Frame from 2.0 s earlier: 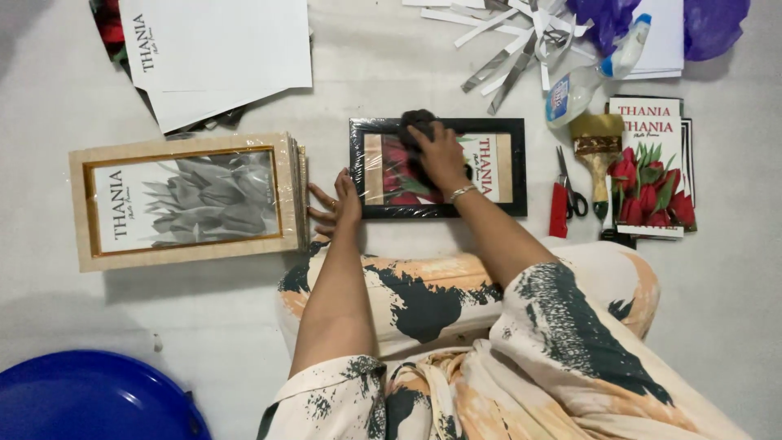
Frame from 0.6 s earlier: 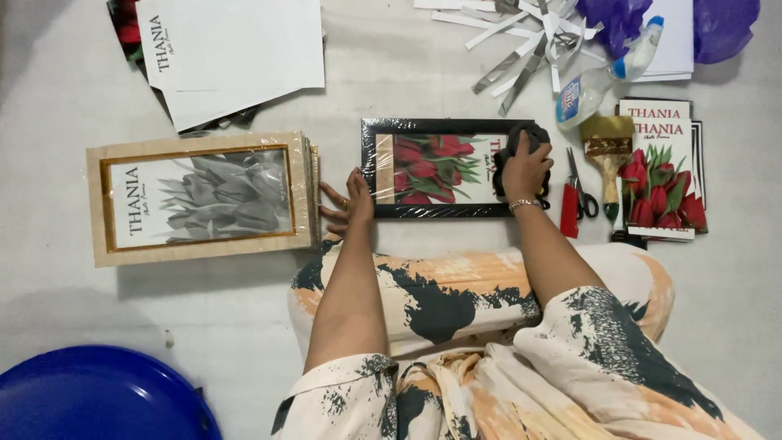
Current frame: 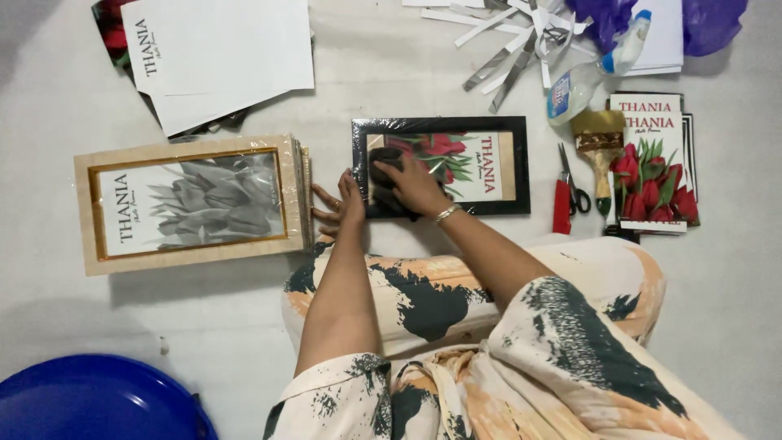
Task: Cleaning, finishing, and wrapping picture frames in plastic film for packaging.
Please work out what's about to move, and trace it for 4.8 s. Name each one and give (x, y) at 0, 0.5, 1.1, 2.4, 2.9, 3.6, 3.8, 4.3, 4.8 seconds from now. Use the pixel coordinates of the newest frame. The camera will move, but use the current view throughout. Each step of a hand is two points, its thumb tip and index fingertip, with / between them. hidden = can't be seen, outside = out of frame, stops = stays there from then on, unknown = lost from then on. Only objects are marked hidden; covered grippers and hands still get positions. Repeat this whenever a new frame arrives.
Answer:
black cleaning cloth: (389, 177) (453, 159) (490, 184) (482, 186) (396, 174) (393, 153) (364, 155) (396, 174) (377, 208)
left hand: (348, 177)/(343, 172) (349, 174)/(343, 170) (348, 177)/(343, 172) (348, 175)/(338, 171) (343, 181)/(337, 175) (342, 175)/(337, 170) (340, 175)/(336, 172) (405, 163)/(389, 139) (381, 213)/(395, 189)
right hand: (396, 189)/(378, 162) (448, 175)/(457, 142) (497, 193)/(486, 172) (482, 195)/(472, 172) (394, 177)/(377, 155) (380, 159)/(376, 128) (360, 186)/(358, 150) (515, 193)/(516, 184) (509, 172)/(508, 165)

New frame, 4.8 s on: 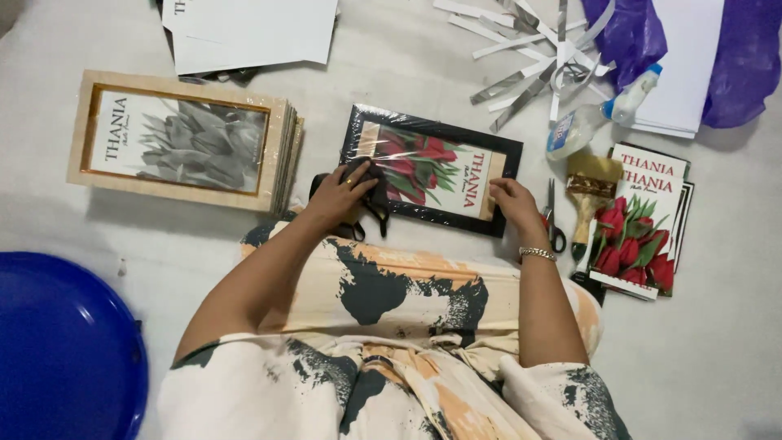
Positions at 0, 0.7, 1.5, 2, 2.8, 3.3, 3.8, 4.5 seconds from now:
black cleaning cloth: (354, 193) (379, 184) (416, 169) (424, 159) (441, 182) (456, 183) (463, 156) (460, 201)
left hand: (358, 199)/(376, 179) (373, 208)/(390, 189) (421, 191)/(432, 174) (427, 178)/(441, 156) (431, 196)/(458, 186) (448, 214)/(470, 191) (468, 169)/(481, 156) (453, 216)/(468, 204)
right hand: (488, 189)/(490, 182) (487, 188)/(490, 183) (486, 188)/(493, 180) (486, 191)/(503, 178) (485, 189)/(500, 177) (497, 182)/(508, 171) (506, 187)/(512, 167) (506, 189)/(514, 170)

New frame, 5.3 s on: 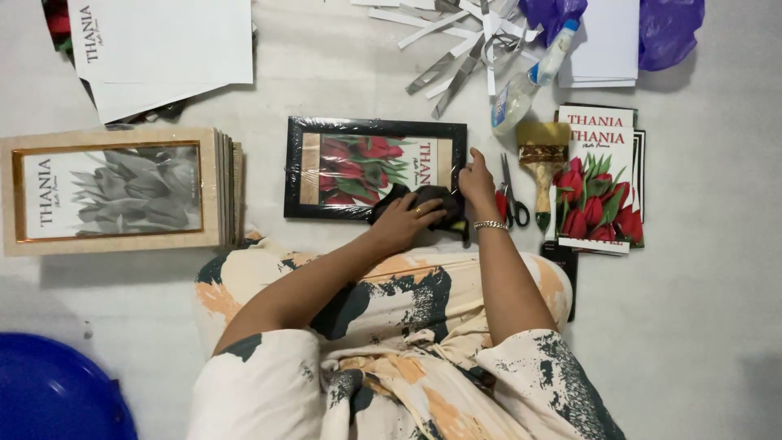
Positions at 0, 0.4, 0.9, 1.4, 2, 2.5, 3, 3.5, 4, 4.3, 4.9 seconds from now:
black cleaning cloth: (425, 208) (429, 156) (438, 184) (397, 132) (373, 186) (373, 147) (348, 154) (326, 188) (326, 122) (330, 158) (371, 132)
left hand: (426, 227)/(443, 210) (428, 160)/(451, 144) (428, 210)/(455, 180) (399, 139)/(415, 115) (371, 188)/(390, 179) (369, 176)/(387, 139) (350, 164)/(360, 135) (320, 206)/(337, 176) (324, 137)/(323, 100) (328, 167)/(336, 136) (367, 152)/(379, 112)
right hand: (466, 171)/(473, 150) (474, 149)/(478, 148) (486, 146)/(486, 148) (476, 147)/(485, 148) (470, 152)/(482, 150) (474, 153)/(484, 152) (471, 159)/(481, 155) stops

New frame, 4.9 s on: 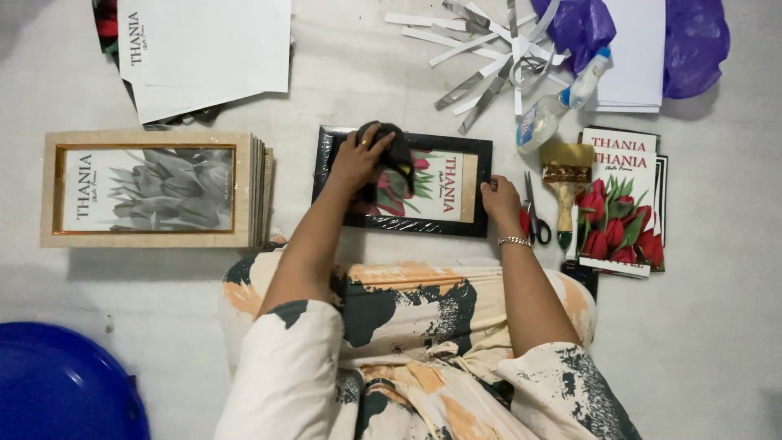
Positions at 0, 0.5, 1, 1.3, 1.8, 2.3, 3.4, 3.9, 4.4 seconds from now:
black cleaning cloth: (384, 154) (410, 220) (440, 155) (445, 223) (466, 159) (456, 221) (465, 220) (461, 222) (339, 207)
left hand: (379, 173)/(392, 135) (408, 230)/(426, 214) (442, 171)/(453, 146) (445, 238)/(462, 222) (469, 163)/(480, 140) (460, 234)/(476, 223) (462, 219)/(463, 190) (317, 187)/(292, 175) (299, 183)/(292, 177)
right hand: (480, 185)/(490, 181) (479, 188)/(488, 182) (486, 183)/(492, 182) (486, 181)/(489, 184) (509, 172)/(501, 180) (521, 166)/(503, 175) (500, 171)/(504, 177) (426, 234)/(454, 198) (315, 222)/(309, 194)

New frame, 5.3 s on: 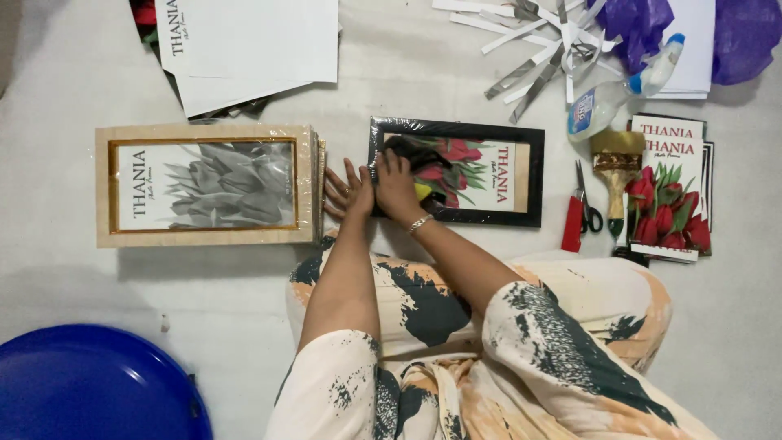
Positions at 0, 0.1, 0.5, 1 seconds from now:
black cleaning cloth: (409, 165) (407, 159) (531, 161) (403, 139)
right hand: (383, 185)/(379, 153) (383, 181)/(372, 153) (520, 169)/(520, 140) (382, 154)/(379, 124)

